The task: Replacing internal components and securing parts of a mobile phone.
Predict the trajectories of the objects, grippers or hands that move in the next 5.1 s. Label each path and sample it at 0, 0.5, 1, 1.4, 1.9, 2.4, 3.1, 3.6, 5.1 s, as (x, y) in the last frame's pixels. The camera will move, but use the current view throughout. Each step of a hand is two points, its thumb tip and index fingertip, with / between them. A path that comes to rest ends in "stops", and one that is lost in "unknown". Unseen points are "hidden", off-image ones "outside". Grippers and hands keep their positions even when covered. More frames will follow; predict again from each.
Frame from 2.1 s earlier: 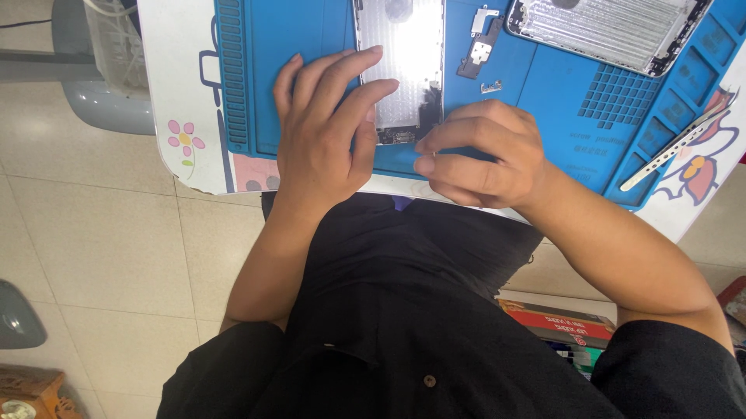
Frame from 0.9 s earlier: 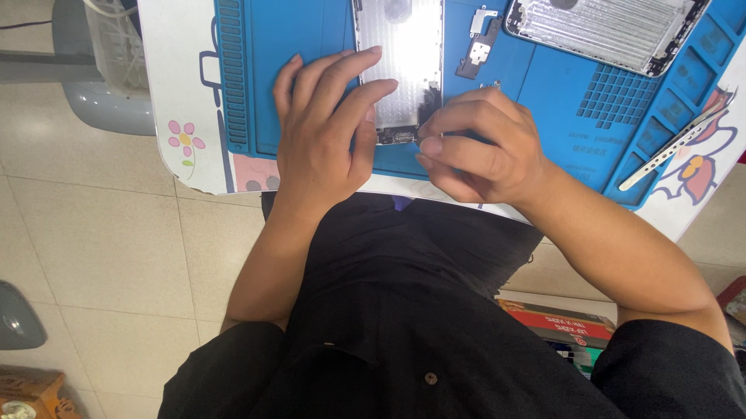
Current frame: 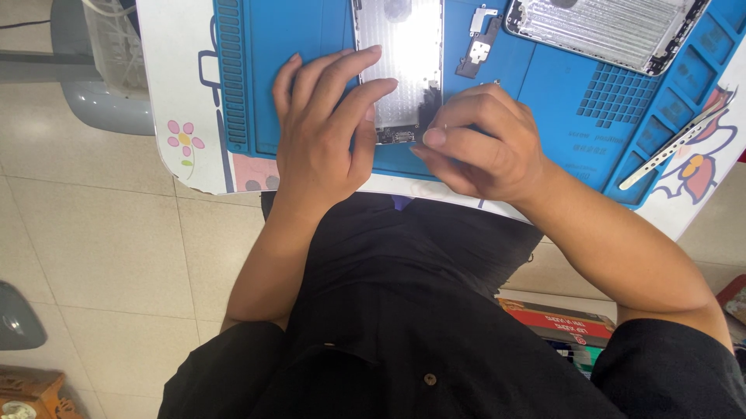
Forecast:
gold precision screwdriver: (442, 128) (444, 126) (468, 112) (477, 96) (470, 101) (521, 71) (544, 37) (533, 27) (546, 47)
left hand: (365, 113)/(389, 87) (365, 113)/(389, 87) (376, 118)/(388, 87) (399, 140)/(398, 113) (411, 148)/(399, 141) (400, 137)/(389, 142) (405, 140)/(393, 145) (485, 157)/(471, 152) (365, 92)/(395, 61)
right hand: (414, 147)/(428, 132) (428, 138)/(442, 112) (447, 123)/(489, 79) (453, 110)/(523, 42) (444, 116)/(512, 44) (493, 85)/(599, 16) (546, 42)/outside (574, 11)/outside (529, 50)/outside

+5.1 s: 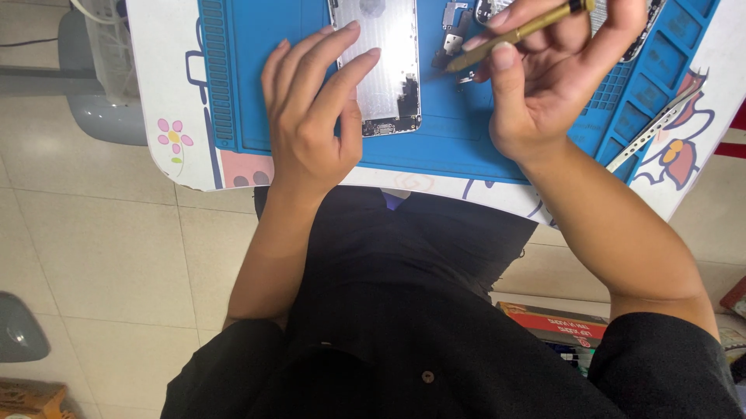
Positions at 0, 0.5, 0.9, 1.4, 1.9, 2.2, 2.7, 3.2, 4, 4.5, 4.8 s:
gold precision screwdriver: (513, 36) (416, 131) (404, 132) (399, 132) (405, 129) (392, 138) (395, 148) (396, 139) stops
right hand: (499, 40)/outside (413, 138)/(424, 110) (400, 134)/(412, 118) (402, 134)/(411, 116) (408, 135)/(416, 110) (399, 139)/(398, 128) (389, 167)/(389, 159) (388, 153)/(386, 145) (392, 159)/(391, 150) (392, 150)/(390, 147) (390, 152)/(388, 146)

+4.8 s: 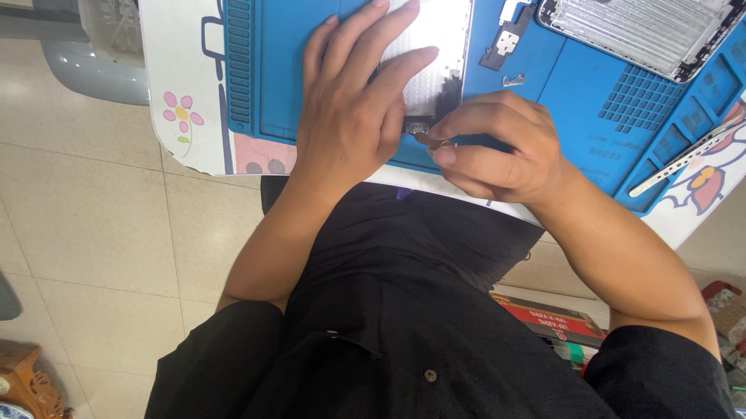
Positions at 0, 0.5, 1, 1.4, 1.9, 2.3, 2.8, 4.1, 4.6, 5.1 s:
gold precision screwdriver: (439, 143) (443, 141) (441, 140) (463, 129) (498, 103) (512, 82) (573, 42) hidden hidden hidden
left hand: (385, 91)/(429, 51) (385, 91)/(427, 57) (386, 92)/(430, 52) (394, 84)/(425, 48) (403, 114)/(422, 81) (437, 125)/(427, 122) (433, 116)/(423, 121) (539, 114)/(538, 111) (550, 108)/(556, 87) (516, 135)/(526, 105)
right hand: (429, 156)/(435, 154) (432, 153)/(441, 148) (424, 148)/(439, 141) (458, 127)/(480, 97) (482, 106)/(538, 67) (493, 83)/(568, 38) (590, 34)/outside unknown

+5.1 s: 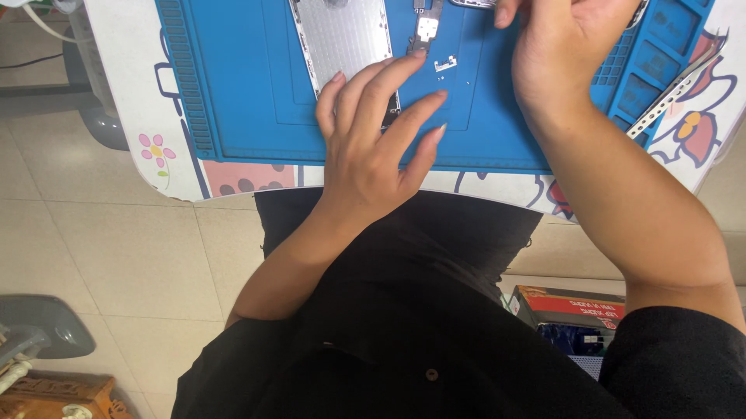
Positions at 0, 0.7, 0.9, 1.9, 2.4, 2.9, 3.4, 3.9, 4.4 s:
gold precision screwdriver: hidden (468, 20) (461, 29) (362, 139) (367, 139) (369, 140) (365, 136) (372, 127) (368, 128)
left hand: (440, 132)/(441, 102) (289, 116)/(304, 72) (292, 117)/(304, 71) (297, 114)/(311, 76) (299, 113)/(312, 79) (300, 113)/(314, 79) (299, 113)/(312, 79) stops
right hand: outside (482, 15)/outside (460, 36)/outside (380, 139)/(371, 118) (371, 139)/(364, 122) (371, 139)/(364, 121) (377, 139)/(370, 113) (384, 128)/(377, 98) (379, 132)/(370, 102)

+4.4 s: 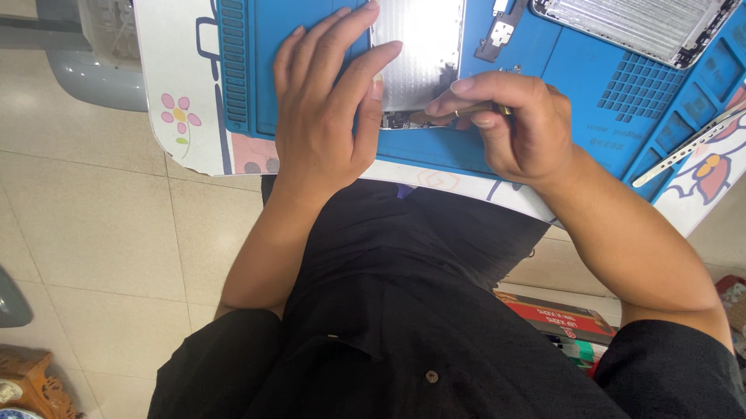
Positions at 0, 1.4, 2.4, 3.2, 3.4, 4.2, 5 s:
gold precision screwdriver: (459, 113) (525, 49) (522, 48) (525, 47) (523, 47) (519, 46) (516, 44)
left hand: (375, 83)/(392, 46) (404, 125)/(388, 129) (404, 112)/(391, 114) (407, 120)/(392, 121) (401, 116)/(390, 118) (391, 117)/(386, 116) (284, 45)/(272, 45)
right hand: (472, 120)/(467, 86) (566, 44)/(565, 11) (566, 44)/(569, 3) (569, 44)/(571, 2) (567, 42)/outside (565, 37)/outside (558, 34)/outside

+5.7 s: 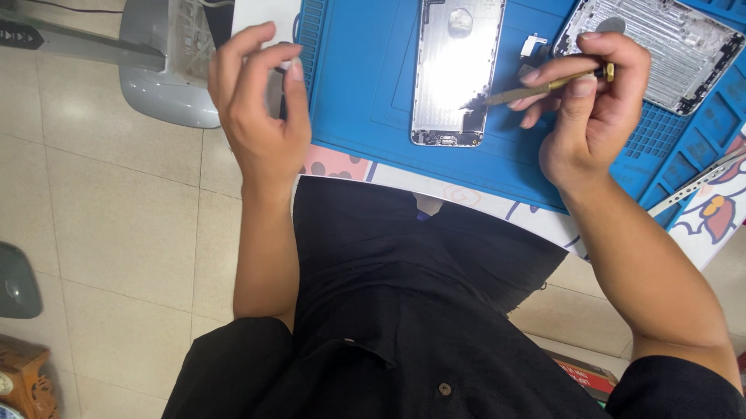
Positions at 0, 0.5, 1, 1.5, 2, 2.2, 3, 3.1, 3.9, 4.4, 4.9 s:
gold precision screwdriver: (545, 87) (550, 89) (607, 84) (598, 79) (592, 84) (586, 87) (581, 90) (581, 90) (593, 85) (589, 82) (588, 82)
left hand: (298, 68)/(299, 56) (469, 127)/(470, 92) (471, 118)/(479, 88) (474, 119)/(482, 92) (474, 124)/(484, 102) (490, 144)/(501, 123) (529, 175)/(538, 128) stops
right hand: (582, 80)/(586, 54) (591, 82)/(593, 53) (664, 68)/(661, 38) (644, 48)/(638, 18) (633, 52)/(615, 29) (624, 51)/(611, 34) (623, 48)/(606, 49) (625, 48)/(606, 50) (651, 40)/(615, 54) (650, 40)/(606, 61) (650, 44)/(604, 62)

